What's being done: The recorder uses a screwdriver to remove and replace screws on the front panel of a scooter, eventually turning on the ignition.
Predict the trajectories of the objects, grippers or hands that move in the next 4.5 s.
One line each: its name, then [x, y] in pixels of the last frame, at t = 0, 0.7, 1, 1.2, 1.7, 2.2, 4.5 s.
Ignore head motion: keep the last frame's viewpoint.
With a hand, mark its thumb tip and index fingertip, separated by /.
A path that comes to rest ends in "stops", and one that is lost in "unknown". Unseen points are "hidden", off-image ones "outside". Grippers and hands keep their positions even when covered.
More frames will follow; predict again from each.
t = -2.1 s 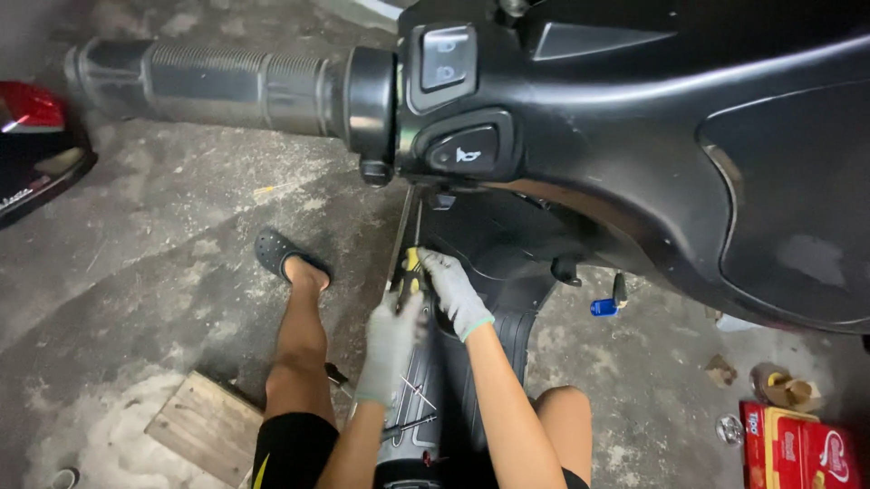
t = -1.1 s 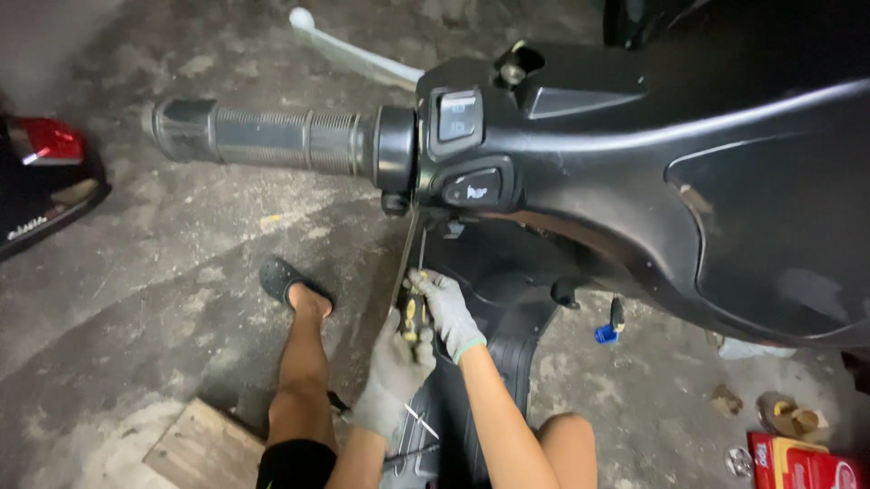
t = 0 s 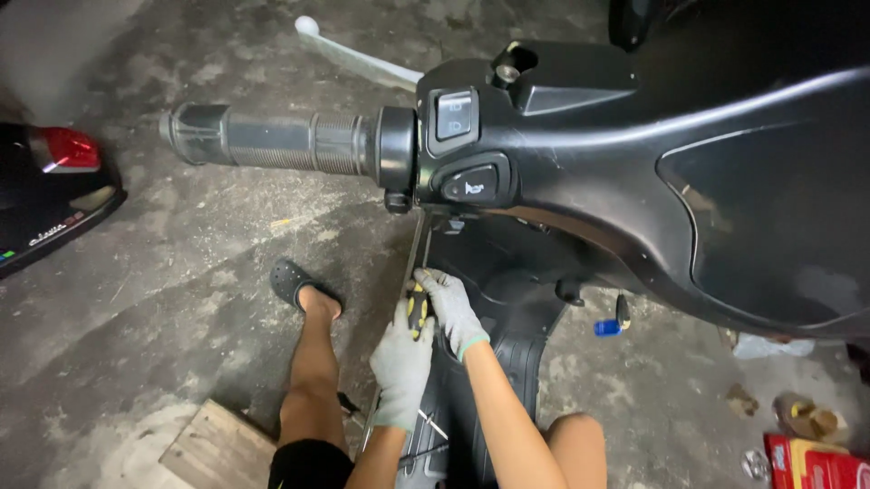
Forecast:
yellow and black screwdriver: [420, 288] [414, 284] [414, 280] [413, 276] [413, 282] [415, 265] [403, 270]
left hand: [430, 319]/[412, 309] [418, 307]/[419, 307] [402, 303]/[413, 304] [422, 309]/[410, 301] [418, 314]/[400, 304] [416, 303]/[400, 290] [407, 293]/[398, 284]
right hand: [417, 271]/[410, 279] [417, 267]/[406, 272] [416, 266]/[407, 269] [414, 266]/[405, 269] [414, 267]/[407, 266] [449, 270]/[436, 275] outside

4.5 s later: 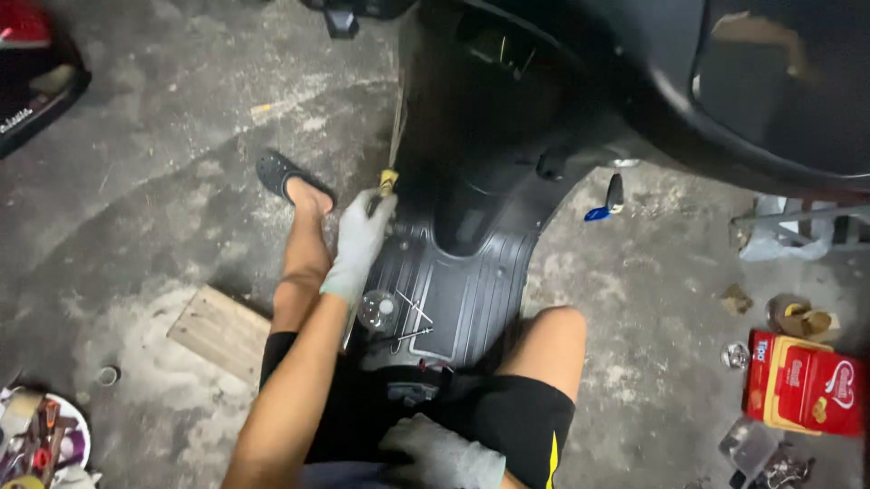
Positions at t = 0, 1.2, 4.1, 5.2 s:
yellow and black screwdriver: [389, 178] [367, 299] hidden [373, 363]
left hand: [393, 203]/[384, 194] [366, 303]/[360, 301] unknown
right hand: outside/[377, 467] [371, 472]/[370, 457] unknown

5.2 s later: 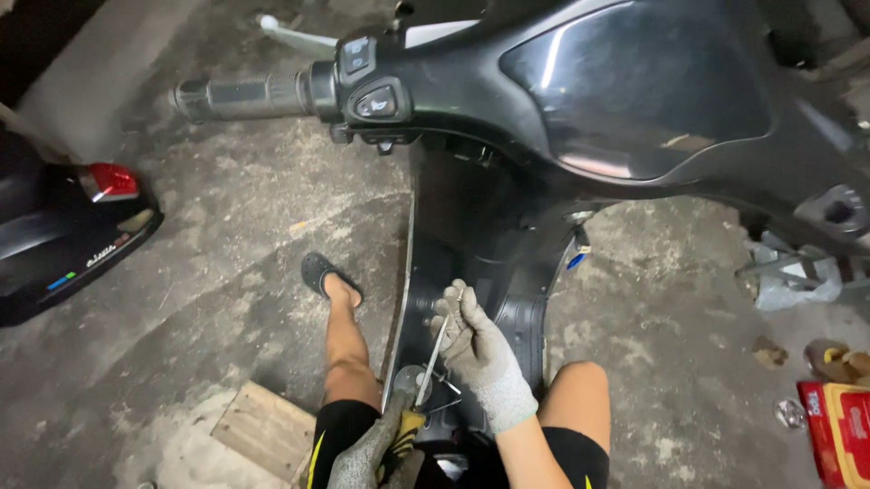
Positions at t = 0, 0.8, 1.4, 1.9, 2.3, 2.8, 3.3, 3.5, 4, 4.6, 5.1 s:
yellow and black screwdriver: [415, 412] [408, 402] [425, 377] [425, 374] [426, 380] [422, 327] [417, 317] stops
small metal screw: [459, 295] [435, 289] [442, 303] [434, 305] [434, 306] [431, 290] [426, 280] [425, 277] [427, 277] [419, 264] [420, 267]
left hand: [399, 460]/[408, 446] [395, 437]/[399, 389] [404, 395]/[425, 394] [415, 401]/[430, 408] [423, 418]/[440, 418] [423, 339]/[429, 343] [419, 329]/[423, 330] [419, 324]/[424, 326] [422, 325]/[427, 329] [404, 337]/[419, 338] [411, 345]/[419, 348]
right hand: [476, 291]/[462, 285] [444, 291]/[429, 288] [453, 289]/[440, 292] [441, 301]/[431, 305] [440, 306]/[430, 308] [431, 286]/[426, 290] [425, 280]/[421, 280] [426, 277]/[424, 277] [424, 281]/[426, 283] [418, 288]/[412, 293] [420, 297]/[413, 298]

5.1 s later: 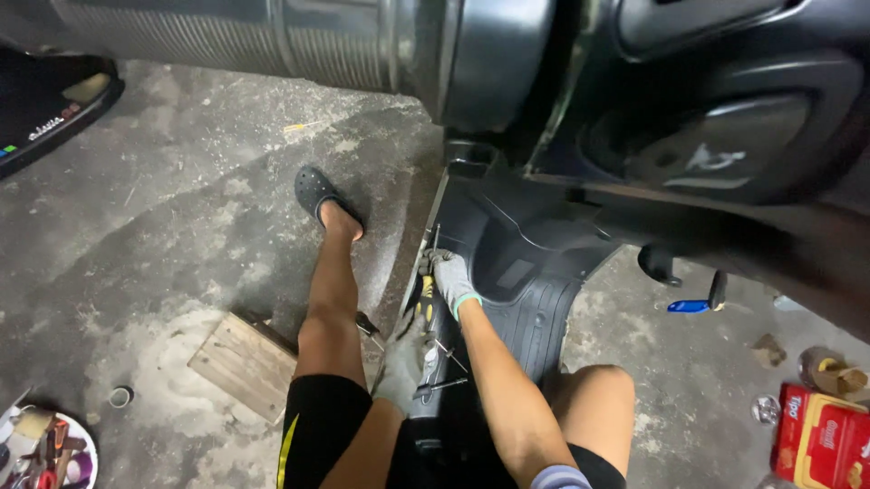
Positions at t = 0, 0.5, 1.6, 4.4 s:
left hand: [417, 317]/[425, 319] [432, 327]/[429, 318] [432, 317]/[416, 306] [434, 306]/[418, 293]
right hand: [431, 257]/[423, 257] [425, 262]/[420, 263] [424, 298]/[421, 304] [494, 421]/[479, 414]

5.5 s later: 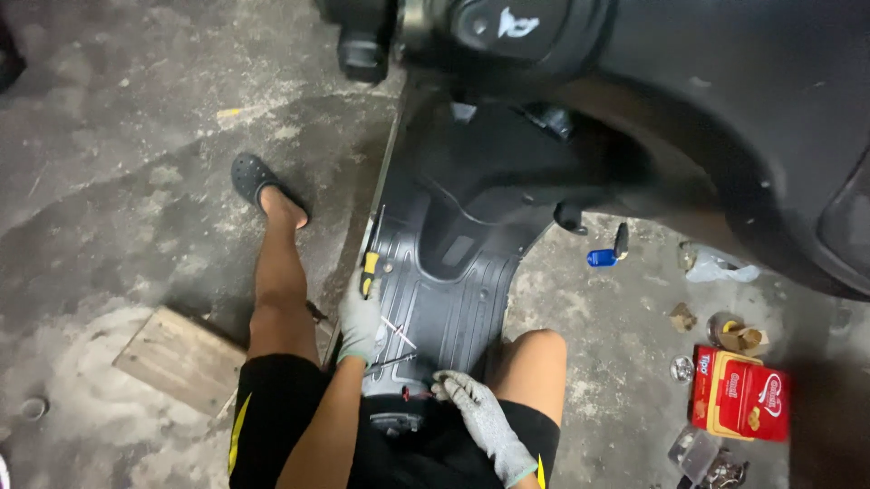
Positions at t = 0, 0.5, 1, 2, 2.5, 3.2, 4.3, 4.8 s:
left hand: [371, 283]/[374, 282] [356, 274]/[380, 279] [370, 282]/[363, 273] [372, 273]/[383, 275] [375, 277]/[360, 267] [376, 271]/[357, 263] [374, 263]/[383, 267] [382, 270]/[376, 264]

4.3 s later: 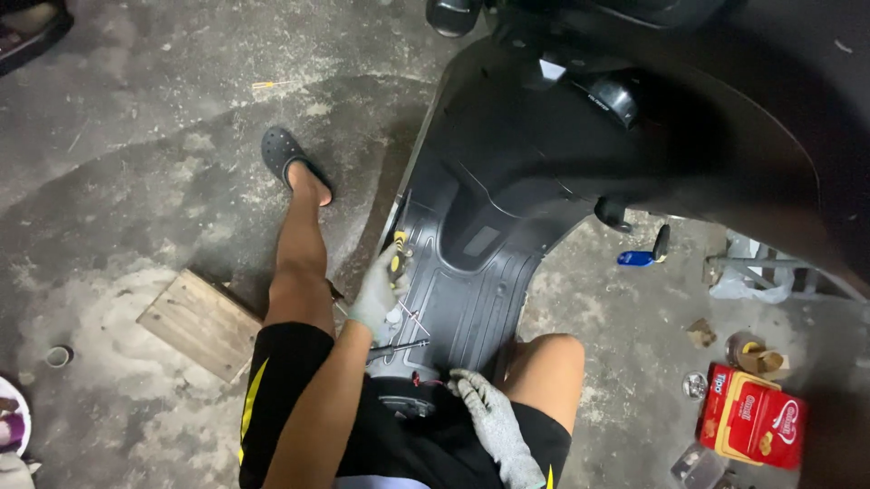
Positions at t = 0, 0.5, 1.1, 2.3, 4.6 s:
yellow and black screwdriver: [400, 239] [403, 241] [401, 241] [299, 247] [480, 457]
left hand: [397, 247]/[405, 253] [405, 255]/[398, 249] [403, 254]/[399, 250] [299, 264]/[311, 261] [418, 476]/[448, 457]
right hand: [460, 385]/[452, 376] [462, 389]/[455, 379] [466, 389]/[459, 378] [393, 318]/[404, 318] [621, 426]/[614, 412]

